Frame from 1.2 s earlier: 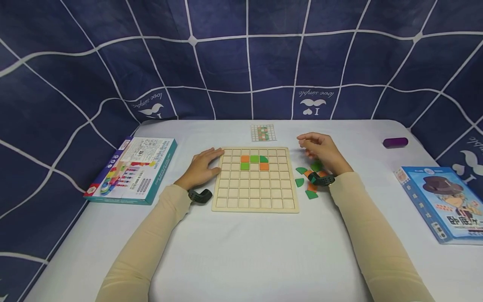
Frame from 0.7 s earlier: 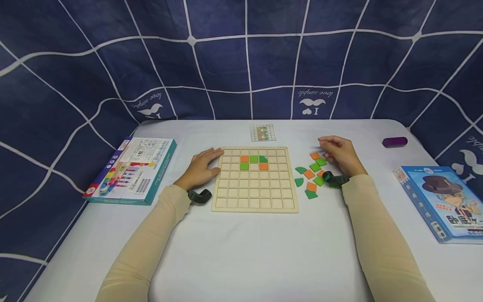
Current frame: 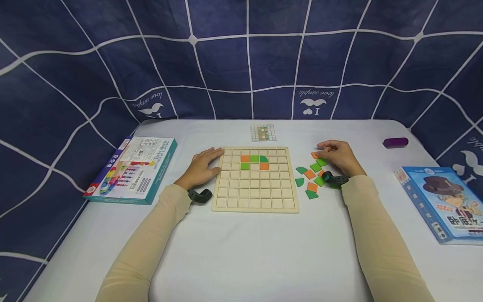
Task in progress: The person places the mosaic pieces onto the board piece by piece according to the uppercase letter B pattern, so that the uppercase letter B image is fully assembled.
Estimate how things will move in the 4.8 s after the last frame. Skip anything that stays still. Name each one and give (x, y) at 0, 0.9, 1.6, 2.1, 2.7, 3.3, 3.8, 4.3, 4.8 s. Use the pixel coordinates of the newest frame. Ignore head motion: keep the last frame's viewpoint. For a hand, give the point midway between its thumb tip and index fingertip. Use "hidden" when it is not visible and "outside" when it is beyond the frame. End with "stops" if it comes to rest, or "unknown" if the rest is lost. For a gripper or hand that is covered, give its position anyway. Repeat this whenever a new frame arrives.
orange square tile: (315, 155) (317, 154) (311, 149) (297, 147) (272, 155) (251, 167) (246, 175) stops
right hand: (316, 151) (321, 155) (314, 151) (298, 149) (274, 155) (252, 169) (247, 179) (246, 180) (251, 174)

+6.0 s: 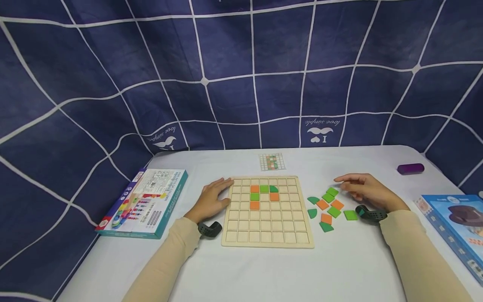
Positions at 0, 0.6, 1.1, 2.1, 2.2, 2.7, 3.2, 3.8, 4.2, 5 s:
light green square tile: (332, 192) (332, 192) (332, 191) (323, 179) (321, 178) (302, 179) (283, 184) (266, 192) (265, 198) (265, 201)
right hand: (337, 187) (335, 192) (336, 193) (327, 182) (325, 181) (306, 181) (286, 186) (268, 194) (266, 200) (266, 201)

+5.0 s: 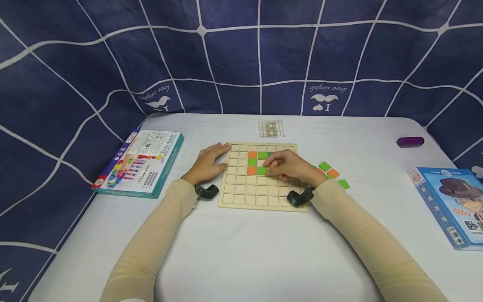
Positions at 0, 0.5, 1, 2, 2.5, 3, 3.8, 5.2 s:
dark green quarter-circle tile: (310, 170) (310, 170) (310, 170) (310, 167) (310, 163) (295, 161) (274, 170) (271, 171)
right hand: (263, 171) (285, 156) (307, 154) (309, 169) (309, 161) (295, 160) (275, 167) (275, 166)

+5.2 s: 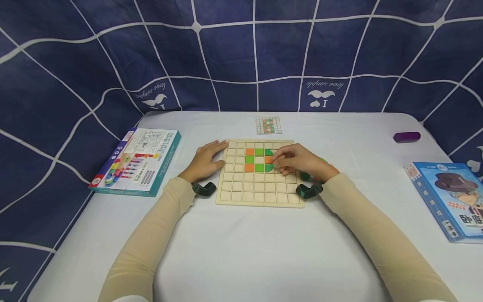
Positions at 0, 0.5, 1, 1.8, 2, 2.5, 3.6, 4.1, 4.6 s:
light green square tile: hidden hidden (322, 162) (321, 160) (321, 157) (320, 155) (290, 150) (266, 156) (252, 165)
right hand: (272, 163) (302, 151) (322, 154) (323, 160) (323, 158) (324, 157) (293, 152) (269, 159) (253, 169)

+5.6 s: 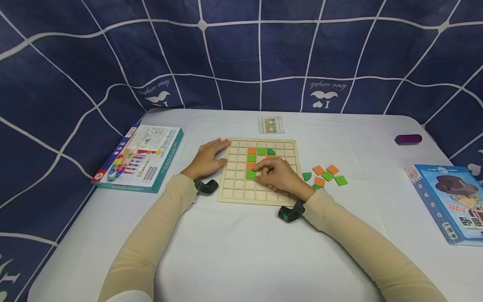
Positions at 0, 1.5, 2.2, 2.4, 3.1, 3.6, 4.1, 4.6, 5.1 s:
orange square tile: (332, 169) (332, 169) (332, 169) (332, 169) (331, 166) (329, 162) (311, 159) (291, 160) (270, 170)
right hand: (251, 177) (314, 159) (337, 163) (336, 167) (336, 168) (334, 163) (315, 160) (294, 164) (274, 173)

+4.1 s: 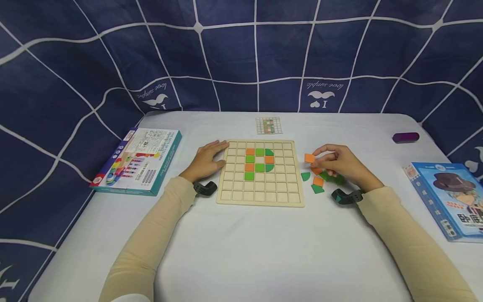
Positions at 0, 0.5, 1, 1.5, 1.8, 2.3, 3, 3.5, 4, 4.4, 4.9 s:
orange square tile: (309, 159) (289, 161) (269, 171) (260, 173) stops
right hand: (313, 160) (293, 164) (272, 173) (262, 176) (263, 176) (262, 177) (271, 174) (299, 171) (306, 177) (305, 177) (307, 172)

